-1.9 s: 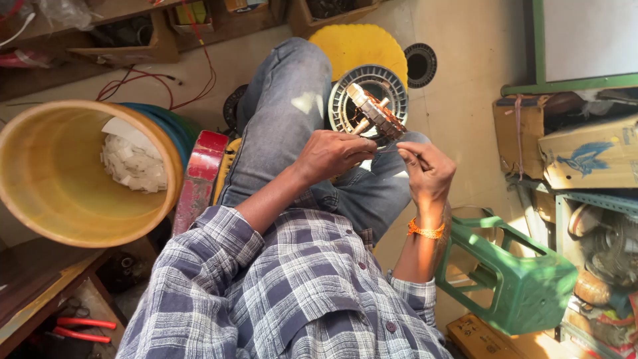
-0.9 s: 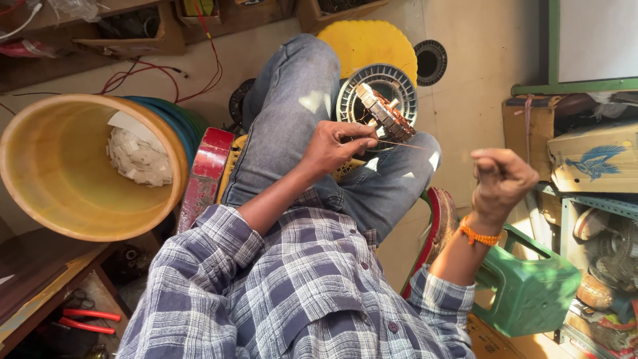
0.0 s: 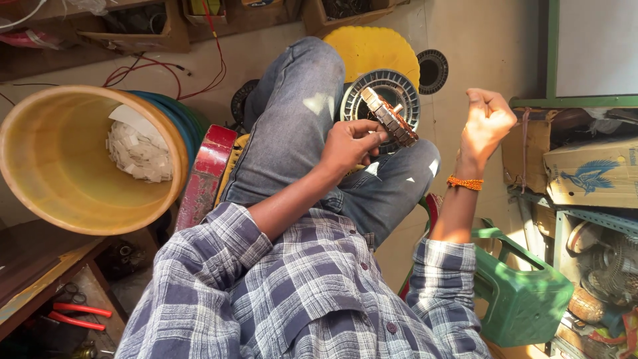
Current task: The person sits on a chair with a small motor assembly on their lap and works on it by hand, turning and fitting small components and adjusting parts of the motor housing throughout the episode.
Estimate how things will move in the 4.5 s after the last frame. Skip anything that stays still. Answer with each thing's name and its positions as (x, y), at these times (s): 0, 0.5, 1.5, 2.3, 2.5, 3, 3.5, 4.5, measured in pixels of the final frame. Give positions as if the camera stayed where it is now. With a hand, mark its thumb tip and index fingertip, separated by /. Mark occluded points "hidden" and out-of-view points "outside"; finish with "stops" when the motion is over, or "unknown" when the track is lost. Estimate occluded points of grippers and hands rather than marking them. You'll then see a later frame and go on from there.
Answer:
thin copper wire: (443, 107) hidden hidden hidden hidden (411, 125) (415, 120) hidden
left hand: (389, 131)/(391, 131) (400, 136)/(452, 115) (394, 146)/(441, 109) (373, 153)/(383, 152) (374, 153)/(375, 146) (382, 140)/(382, 142) (388, 138)/(385, 141) (404, 152)/(441, 117)
right hand: (474, 79)/(471, 81) (476, 138)/(473, 137) (411, 216)/(412, 210) (365, 187)/(361, 182) (385, 193)/(386, 188) (418, 116)/(420, 115) (418, 105)/(422, 104) (437, 132)/(439, 132)

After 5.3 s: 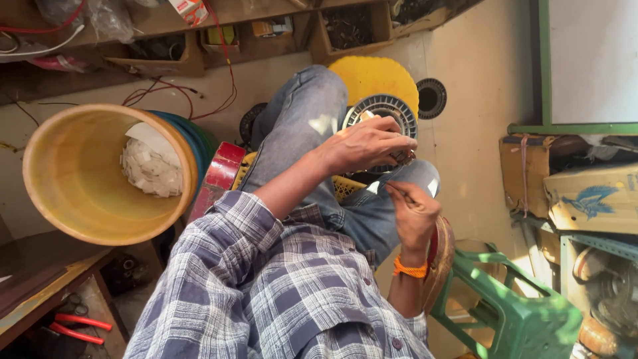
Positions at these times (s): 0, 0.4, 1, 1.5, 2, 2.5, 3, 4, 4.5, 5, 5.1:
motor stator with copper windings: (397, 148) (396, 148) (392, 149) (388, 144) (385, 136) (386, 135) (388, 136) (392, 145) (396, 149) stops
left hand: (393, 169)/(416, 148) (387, 151)/(419, 142) (385, 152)/(410, 140) (377, 169)/(416, 155) (368, 171)/(386, 169) (387, 161)/(378, 159) (386, 156)/(379, 154) (399, 159)/(439, 131) (396, 163)/(424, 134) (392, 159)/(414, 148) (393, 156)/(419, 147)
right hand: (391, 190)/(391, 184) (377, 177)/(379, 172) (372, 180)/(373, 175) (371, 183)/(373, 181) (378, 199)/(380, 197) (412, 144)/(416, 143) (411, 136)/(413, 134) (427, 165)/(430, 164) (406, 176)/(410, 174) (385, 171)/(387, 170) (383, 173)/(386, 171)

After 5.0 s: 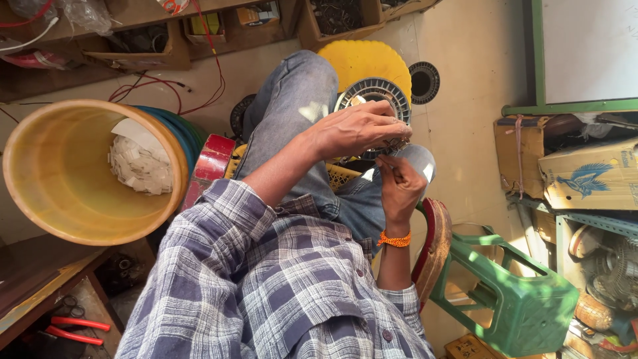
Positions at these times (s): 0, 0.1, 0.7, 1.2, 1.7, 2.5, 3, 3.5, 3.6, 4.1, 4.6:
motor stator with copper windings: (389, 138) (389, 139) (381, 121) (381, 120) (383, 123) (388, 133) (389, 135) (389, 136) (388, 136) (381, 125) (379, 122)
thin copper wire: hidden hidden hidden (396, 142) (409, 127) hidden hidden hidden hidden hidden hidden
left hand: (386, 145)/(408, 133) (387, 142)/(413, 132) (361, 160)/(371, 156) (376, 150)/(367, 149) (381, 142)/(377, 145) (393, 151)/(422, 115) (389, 151)/(405, 135) (388, 150)/(404, 133) (388, 145)/(404, 131) (374, 154)/(399, 151) (363, 158)/(366, 152)
right hand: (379, 158)/(382, 156) (378, 161)/(380, 158) (376, 181)/(377, 177) (411, 138)/(416, 137) (412, 117)/(416, 113) (428, 157)/(431, 154) (385, 168)/(388, 164) (385, 171)/(385, 165) (379, 167)/(381, 161) (375, 167)/(377, 164) (406, 181)/(408, 174)

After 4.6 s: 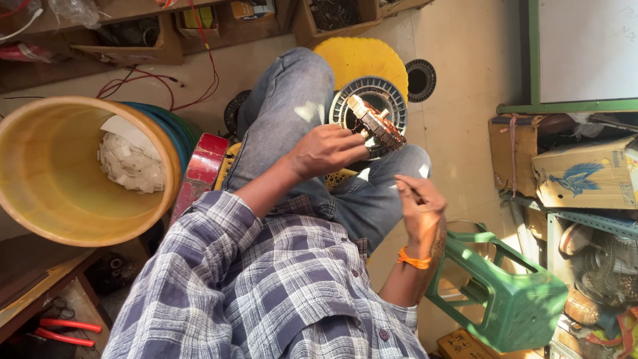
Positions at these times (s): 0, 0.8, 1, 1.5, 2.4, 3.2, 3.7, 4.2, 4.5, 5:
motor stator with copper windings: (376, 121) (378, 121) (380, 121) (379, 125) (384, 128) (379, 121) (381, 120) (380, 120) (381, 127) (388, 133)
thin copper wire: hidden (411, 117) hidden hidden hidden (402, 132) (404, 124) hidden hidden hidden
left hand: (359, 157)/(362, 152) (368, 145)/(363, 145) (377, 142)/(371, 144) (392, 149)/(435, 121) (380, 150)/(401, 145) (377, 147)/(371, 146) (379, 143)/(374, 145) (386, 152)/(384, 140) (393, 146)/(433, 118) (385, 153)/(408, 127)
right hand: (401, 180)/(403, 173) (417, 109)/(421, 107) (421, 116)/(425, 113) (440, 149)/(439, 147) (372, 183)/(368, 177) (407, 130)/(410, 128) (407, 116)/(409, 116) (416, 133)/(420, 130) (423, 146)/(426, 145) (400, 167)/(403, 164)

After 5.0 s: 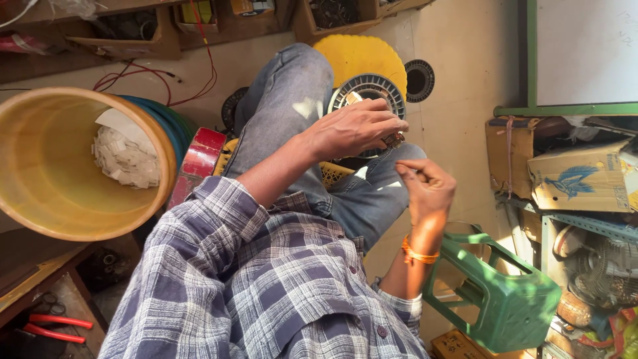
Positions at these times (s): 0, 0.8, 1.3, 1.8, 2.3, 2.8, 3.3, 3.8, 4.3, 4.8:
motor stator with copper windings: (386, 132) (377, 118) (377, 118) (380, 119) (378, 119) (384, 128) stops
thin copper wire: hidden hidden (405, 141) (406, 124) hidden hidden hidden hidden hidden hidden
left hand: (383, 152)/(406, 126) (364, 159)/(371, 153) (373, 146)/(364, 147) (379, 140)/(376, 142) (378, 144)/(373, 142) (386, 149)/(427, 112) (388, 148)/(415, 121) (383, 145)/(416, 124) (380, 139)/(412, 125) (378, 140)/(412, 123)
right hand: (398, 167)/(400, 163) (377, 169)/(379, 166) (416, 139)/(420, 138) (411, 115)/(413, 115) (427, 152)/(432, 149) (402, 173)/(408, 170) (402, 173)/(407, 169) (374, 162)/(374, 159) (384, 166)/(386, 164) (367, 162)/(367, 154)

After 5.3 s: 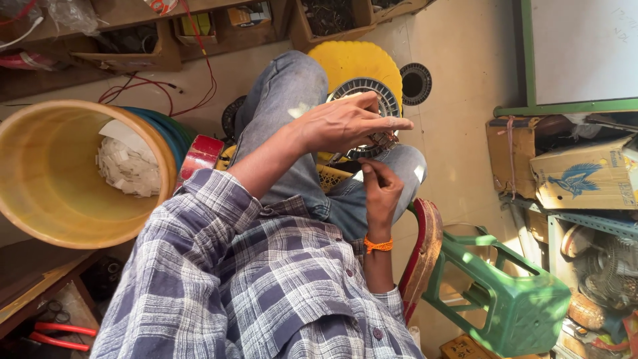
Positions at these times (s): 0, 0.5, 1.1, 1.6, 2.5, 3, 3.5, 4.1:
motor stator with copper windings: (379, 136) (377, 136) (375, 132) (376, 130) (375, 133) (369, 119) stops
thin copper wire: hidden hidden (399, 142) hidden hidden hidden (390, 134) (392, 121)
left hand: (375, 143)/(412, 120) (371, 146)/(404, 121) (366, 147)/(388, 133) (366, 146)/(387, 133) (369, 143)/(391, 130) (353, 156)/(364, 154) (369, 148)/(362, 145) (371, 143)/(367, 145)
right hand: (364, 164)/(360, 160) (399, 165)/(391, 167) (408, 145)/(407, 143) (378, 159)/(377, 155) (365, 155)/(367, 152) (357, 185)/(358, 177) (398, 134)/(402, 132) (395, 116)/(398, 112)

